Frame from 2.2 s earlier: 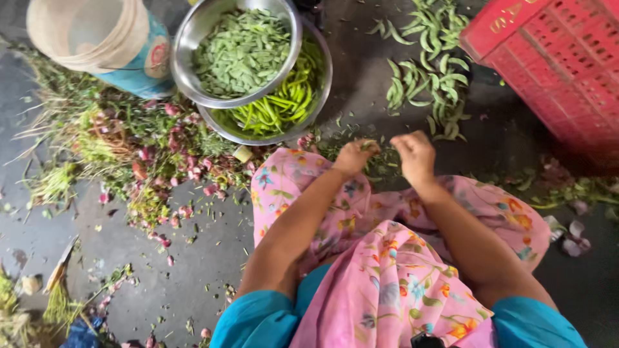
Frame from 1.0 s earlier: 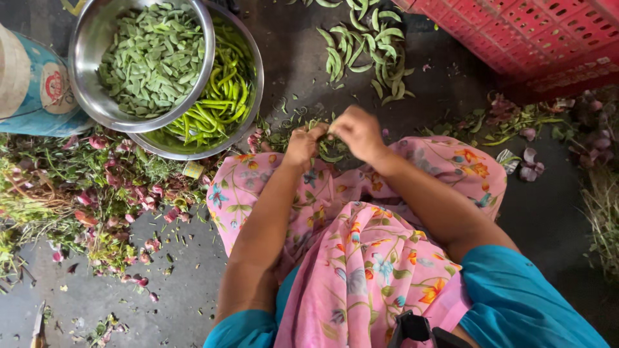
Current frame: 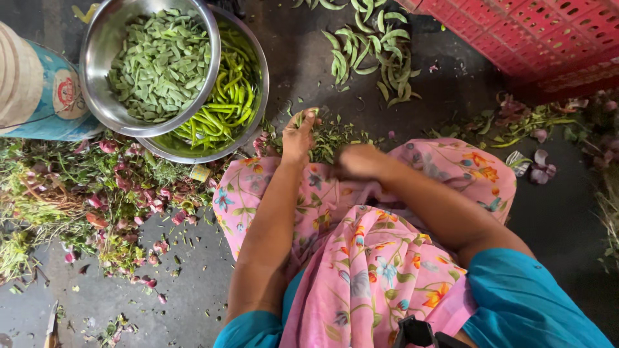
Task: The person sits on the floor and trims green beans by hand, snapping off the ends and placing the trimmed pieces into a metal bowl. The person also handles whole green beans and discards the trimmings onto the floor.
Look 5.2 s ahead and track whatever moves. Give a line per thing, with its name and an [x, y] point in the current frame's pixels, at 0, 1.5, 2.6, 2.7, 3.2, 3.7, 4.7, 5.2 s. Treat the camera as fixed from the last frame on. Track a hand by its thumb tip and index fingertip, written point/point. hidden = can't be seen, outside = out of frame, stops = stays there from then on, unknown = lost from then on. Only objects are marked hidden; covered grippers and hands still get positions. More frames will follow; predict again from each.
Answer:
green bean pod: [304, 116] [368, 119] [335, 117] [329, 126] [334, 123] [356, 121] [395, 107] [330, 123]
left hand: [312, 115]/[316, 113] [325, 125]/[325, 129] [323, 129]/[322, 123] [327, 128]/[327, 124] [335, 128]/[333, 128] [323, 119]/[322, 122] [330, 127]/[335, 129] [333, 122]/[335, 121]
right hand: [334, 175]/[342, 168] [370, 107]/[369, 107] [342, 124]/[340, 104] [339, 133]/[331, 119] [340, 136]/[343, 133] [366, 107]/[365, 110] [389, 95]/[391, 94] [343, 147]/[348, 145]

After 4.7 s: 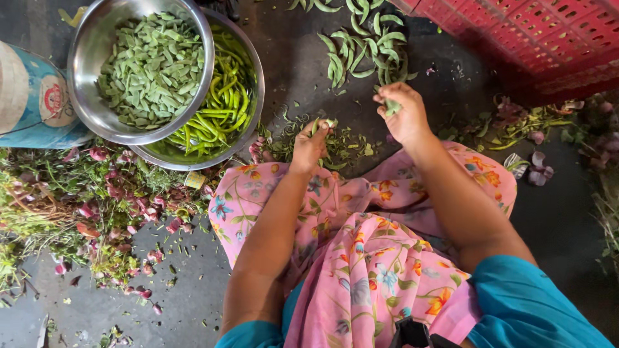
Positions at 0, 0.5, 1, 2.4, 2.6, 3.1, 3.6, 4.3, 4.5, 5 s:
green bean pod: [391, 106] [325, 121] [332, 128] [337, 112] [329, 124] [324, 126] [334, 115] [370, 107] [332, 118] [327, 119]
left hand: [325, 125]/[330, 127] [328, 120]/[330, 119] [330, 132]/[329, 125] [325, 122]/[328, 117] [324, 129]/[325, 124] [320, 121]/[320, 122] [326, 124]/[328, 117] [329, 119]/[331, 112] [323, 125]/[324, 106] [327, 120]/[327, 120]
right hand: [385, 94]/[387, 93] [338, 145]/[342, 143] [344, 131]/[345, 123] [347, 107]/[348, 101] [340, 128]/[334, 114] [329, 127]/[331, 126] [339, 119]/[341, 114] [358, 97]/[351, 91] [341, 122]/[337, 114] [331, 132]/[336, 129]

